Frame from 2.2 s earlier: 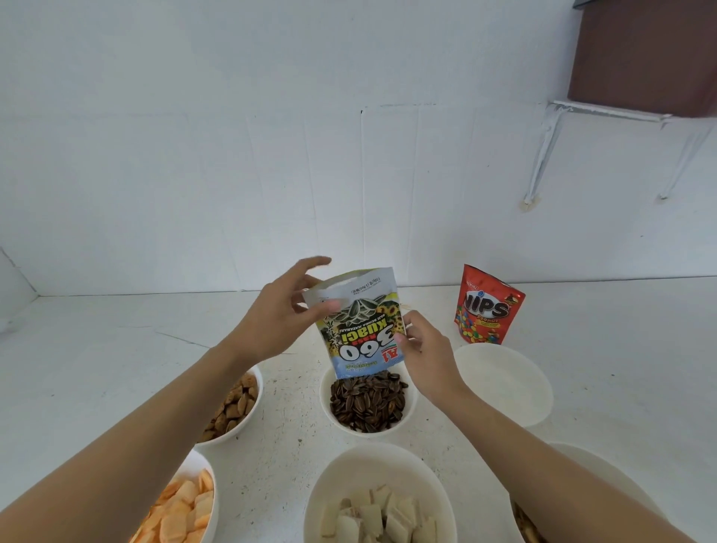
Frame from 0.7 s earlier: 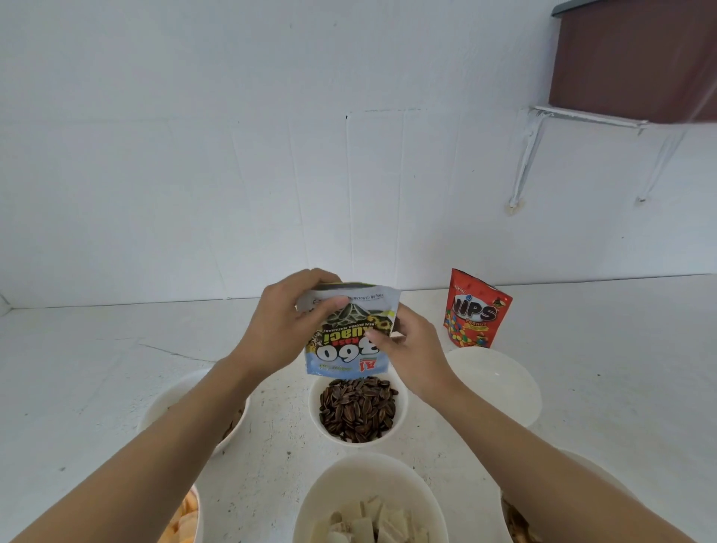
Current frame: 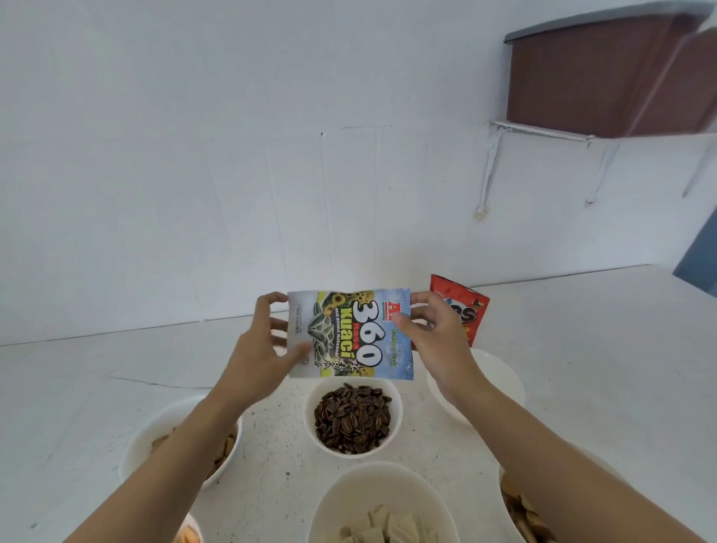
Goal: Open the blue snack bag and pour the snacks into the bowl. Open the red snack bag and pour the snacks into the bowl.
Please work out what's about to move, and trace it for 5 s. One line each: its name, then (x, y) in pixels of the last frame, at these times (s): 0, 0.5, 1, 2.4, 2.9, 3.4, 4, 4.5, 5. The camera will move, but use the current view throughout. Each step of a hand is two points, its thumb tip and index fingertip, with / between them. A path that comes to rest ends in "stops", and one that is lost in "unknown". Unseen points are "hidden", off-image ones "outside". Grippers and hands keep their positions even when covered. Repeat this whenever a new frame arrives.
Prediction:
blue sunflower seed bag: (350, 334) (395, 346) (705, 430) outside outside hidden hidden hidden hidden
red Nips candy bag: (462, 309) (462, 309) (462, 309) (462, 309) (462, 309) (462, 309) (462, 309) (464, 313) (494, 284)
left hand: (315, 341)/(290, 303) (394, 292)/(393, 274) (642, 359)/(638, 365) outside outside outside (447, 302)/(443, 298) (453, 292)/(455, 283) (477, 256)/(480, 259)
right hand: (395, 313)/(401, 307) (439, 299)/(451, 293) outside outside outside outside (485, 306)/(482, 301) (475, 293)/(471, 289) (514, 262)/(507, 257)

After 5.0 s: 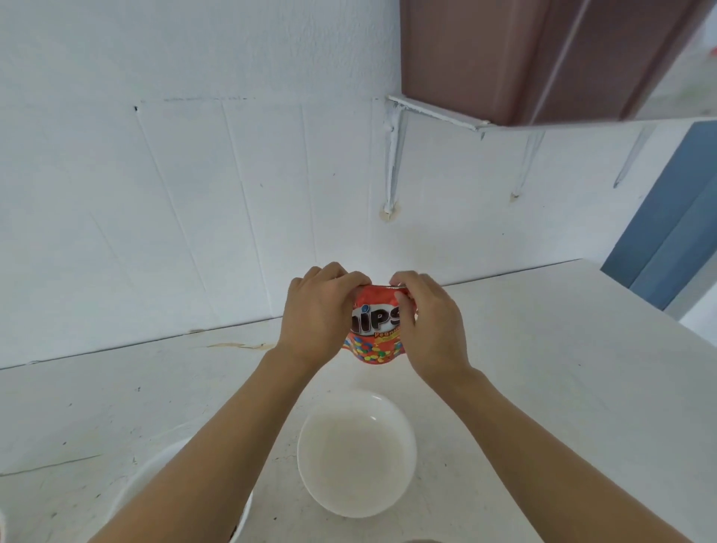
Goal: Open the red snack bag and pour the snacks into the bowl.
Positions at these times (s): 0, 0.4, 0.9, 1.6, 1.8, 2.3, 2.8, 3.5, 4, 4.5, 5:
red Nips candy bag: (375, 322) (483, 378) (545, 469) (547, 481) (547, 481) (557, 489) (570, 499) (557, 466) (553, 469) (547, 486) (508, 430)
left hand: (352, 286)/(364, 286) (458, 329)/(473, 326) (538, 436)/(541, 427) (544, 436)/(558, 466) (556, 435)/(554, 454) (552, 444)/(550, 460) (568, 454)/(592, 482) (521, 429)/(529, 454) (545, 415)/(541, 444) (548, 493)/(546, 475) (476, 447)/(476, 444)
right hand: (402, 291)/(394, 284) (514, 332)/(510, 329) (577, 427)/(566, 426) (565, 440)/(552, 429) (561, 434)/(556, 432) (552, 426)/(544, 429) (565, 431)/(564, 445) (601, 431)/(600, 440) (579, 461)/(569, 448) (565, 467)/(546, 463) (533, 394)/(517, 370)

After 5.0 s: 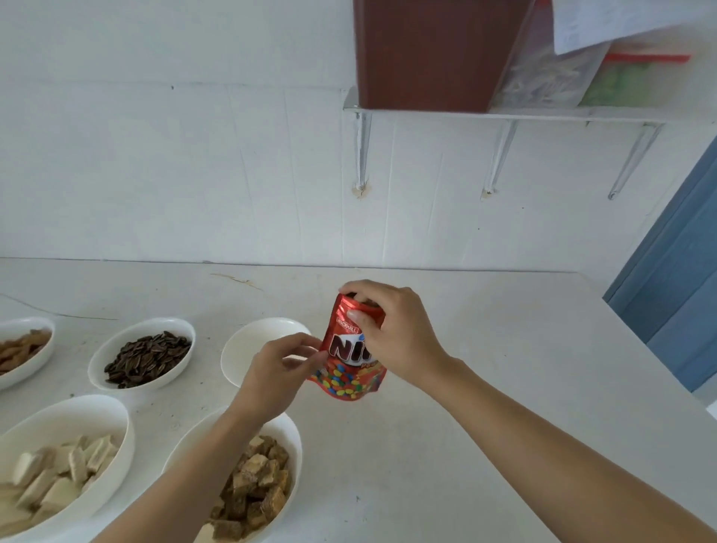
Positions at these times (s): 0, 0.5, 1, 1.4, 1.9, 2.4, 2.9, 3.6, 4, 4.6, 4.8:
red Nips candy bag: (351, 348) (248, 305) (193, 310) (196, 322) (210, 323) (224, 323) (236, 307) (258, 300) (254, 295) (262, 316) (256, 305)
left hand: (322, 352)/(325, 352) (206, 308)/(209, 311) (149, 287)/(156, 292) (163, 289)/(168, 294) (189, 278)/(194, 282) (217, 273)/(222, 278) (249, 248)/(254, 254) (260, 283)/(257, 247) (257, 268)/(248, 257) (235, 301)/(227, 291) (234, 296)/(230, 275)
right hand: (350, 310)/(342, 290) (253, 261)/(255, 245) (230, 276)/(229, 281) (245, 297)/(248, 303) (257, 312)/(261, 318) (271, 320)/(271, 321) (282, 312)/(285, 313) (303, 320)/(300, 323) (292, 317)/(293, 320) (302, 292)/(305, 291) (289, 276)/(291, 276)

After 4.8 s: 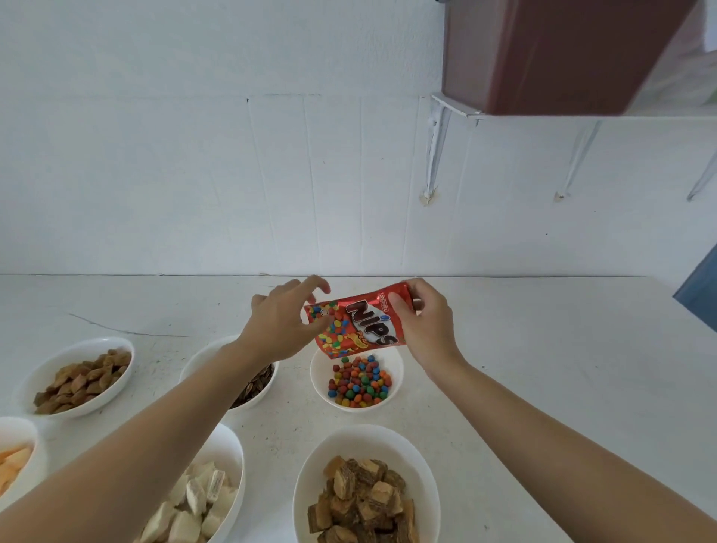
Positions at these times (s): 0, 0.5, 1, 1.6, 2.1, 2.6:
red Nips candy bag: (358, 321) (353, 333) (435, 333) outside outside outside
left hand: (336, 312)/(327, 291) (350, 292)/(358, 295) (413, 303)/(424, 294) outside outside outside
right hand: (394, 290)/(394, 290) (372, 301)/(373, 296) (464, 303)/(454, 294) outside outside outside

